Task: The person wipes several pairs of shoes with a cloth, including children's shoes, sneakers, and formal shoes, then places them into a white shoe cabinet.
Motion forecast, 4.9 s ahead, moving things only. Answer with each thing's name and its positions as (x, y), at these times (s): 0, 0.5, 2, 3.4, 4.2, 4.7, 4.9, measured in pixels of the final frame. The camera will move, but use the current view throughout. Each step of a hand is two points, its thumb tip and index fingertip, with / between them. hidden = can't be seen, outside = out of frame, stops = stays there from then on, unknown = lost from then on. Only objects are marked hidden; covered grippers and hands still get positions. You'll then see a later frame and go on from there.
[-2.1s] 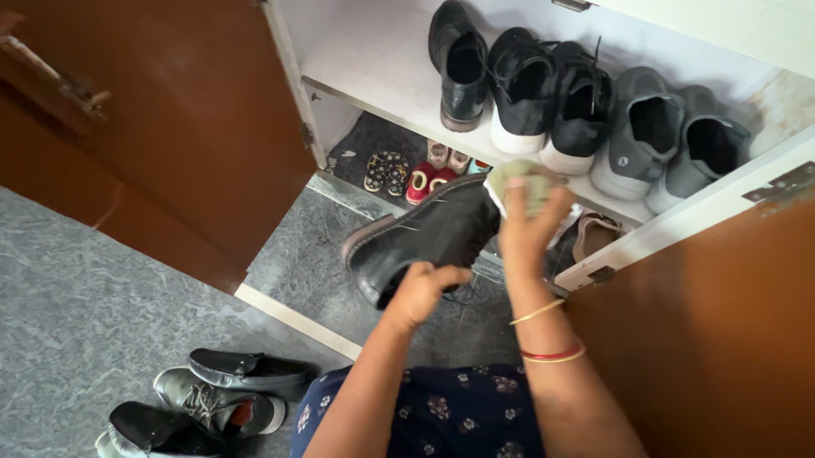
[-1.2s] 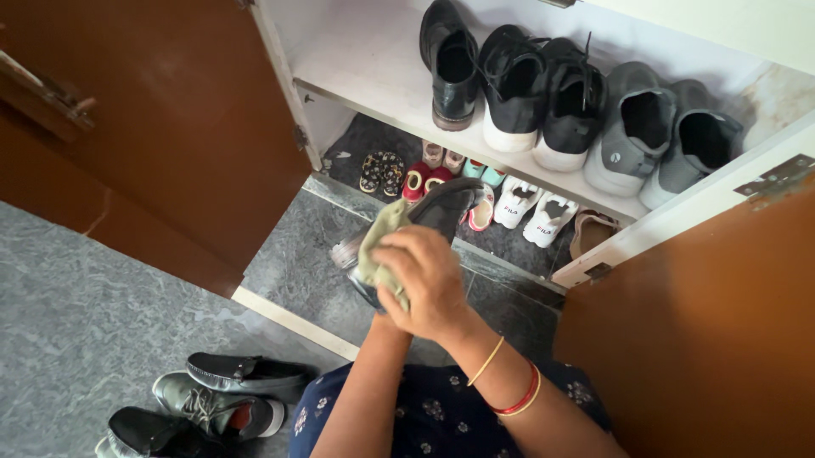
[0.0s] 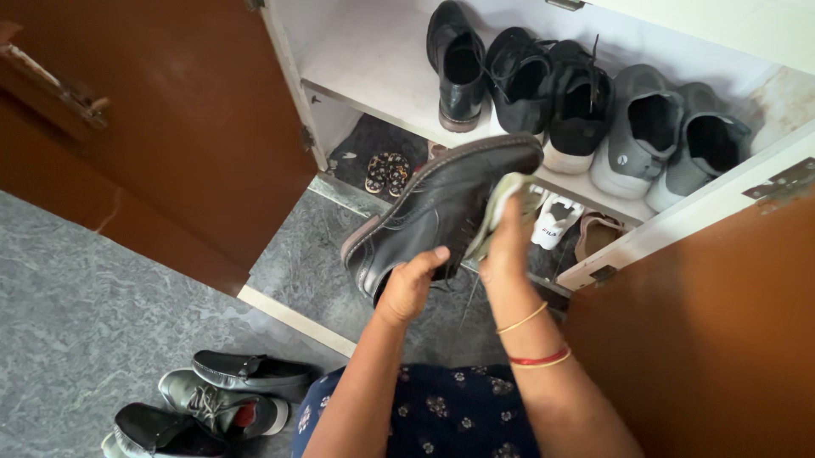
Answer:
black lace-up dress shoe: (439, 210) (419, 210) (382, 183) (433, 202) (388, 162) (406, 155) (399, 152)
olive green wiping cloth: (499, 214) (457, 207) (418, 262) (469, 217) (445, 275) (466, 275) (458, 274)
left hand: (440, 250)/(455, 241) (401, 233)/(440, 218) (345, 205)/(371, 183) (421, 250)/(366, 199) (415, 233)/(350, 199) (468, 250)/(376, 208) (457, 243)/(366, 205)
right hand: (513, 191)/(511, 181) (448, 221)/(464, 203) (409, 245)/(416, 236) (459, 216)/(467, 182) (431, 236)/(427, 231) (456, 232)/(448, 210) (455, 235)/(447, 207)

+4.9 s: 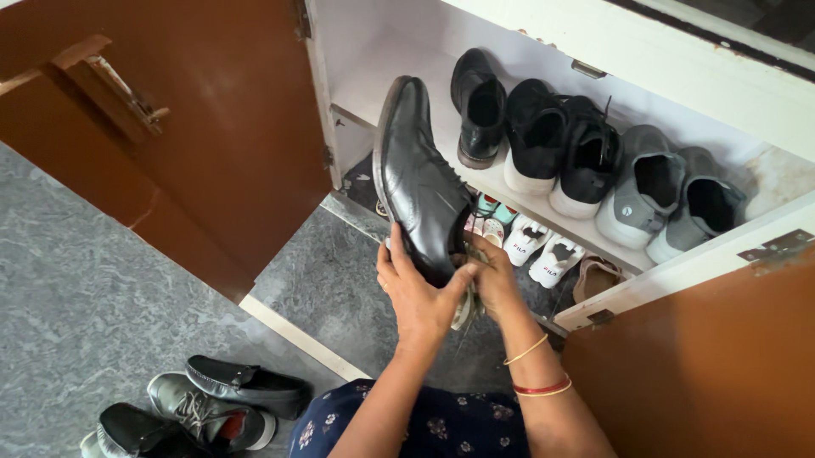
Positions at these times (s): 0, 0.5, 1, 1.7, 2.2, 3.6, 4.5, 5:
black lace-up dress shoe: (422, 181) (397, 145) (425, 105) (449, 100) (441, 108) stops
olive green wiping cloth: (467, 300) (449, 255) (463, 250) (482, 173) (477, 207) (243, 412) (239, 394) (249, 362)
black leather buckle loafer: (150, 433) (150, 433) (150, 433) (150, 433) (150, 433) (150, 433) outside (161, 418)
left hand: (472, 270)/(389, 227) (408, 189)/(379, 174) (421, 124)/(400, 122) (457, 161)/(439, 109) (433, 195)/(411, 149) (226, 424)/(240, 397) outside outside
right hand: (466, 262)/(460, 235) (444, 238)/(454, 215) (455, 230)/(467, 208) (481, 174)/(486, 128) (469, 193)/(479, 163) (240, 404)/(238, 382) (235, 399)/(230, 386) (242, 365)/(245, 351)

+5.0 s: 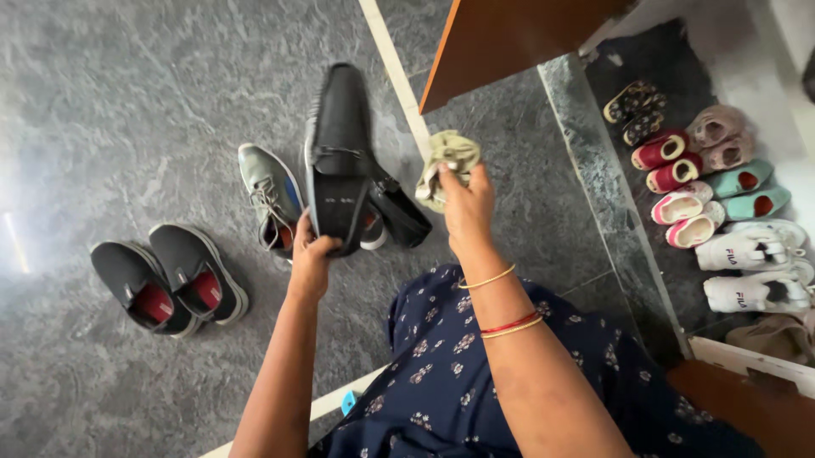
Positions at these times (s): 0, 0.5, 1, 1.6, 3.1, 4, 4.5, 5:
olive green wiping cloth: (446, 165) (669, 219) outside outside outside outside outside outside
black leather buckle loafer: (340, 155) (574, 190) (797, 252) outside (806, 266) (741, 234) (757, 243) (774, 250)
left hand: (333, 243)/(322, 203) (446, 230)/(465, 162) (749, 214)/(703, 214) (785, 205)/(789, 224) (791, 228)/(814, 244) (749, 283)/(802, 252) (746, 281)/(759, 254) (781, 297)/(800, 261)
right hand: (441, 163)/(447, 152) (653, 180)/(671, 146) outside outside outside (813, 284)/outside (777, 293)/outside outside

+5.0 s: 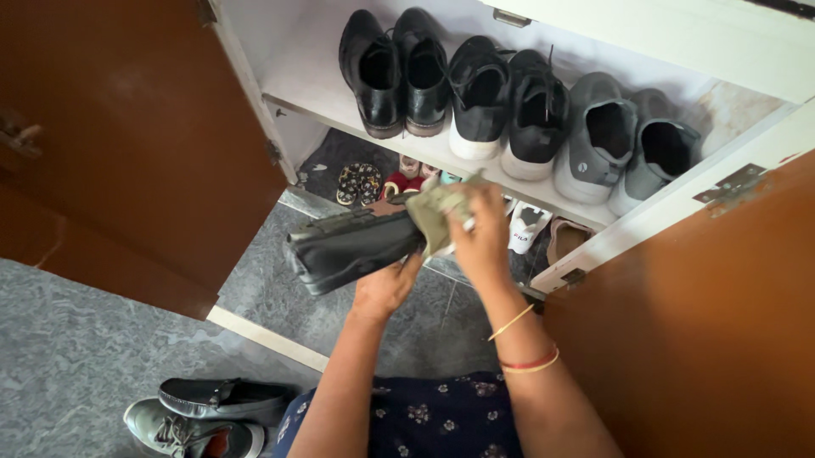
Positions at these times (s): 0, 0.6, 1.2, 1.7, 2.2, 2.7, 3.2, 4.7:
olive green wiping cloth: (443, 211) (469, 206) (397, 260) (374, 236) (422, 208) (442, 219) (464, 228) (385, 233)
black leather buckle loafer: (372, 242) (370, 238) (366, 209) (370, 224) (384, 243) (394, 201) (424, 218) (332, 191)
left hand: (425, 250)/(415, 222) (383, 223)/(391, 211) (323, 217)/(347, 198) (330, 223)/(384, 209) (373, 233)/(412, 217) (322, 220)/(373, 198) (420, 246)/(415, 241) (318, 213)/(340, 210)
right hand: (451, 214)/(454, 190) (483, 189)/(484, 179) (401, 240)/(395, 228) (382, 253)/(377, 215) (416, 224)/(423, 195) (430, 210)/(444, 184) (443, 197)/(454, 193) (373, 256)/(381, 234)

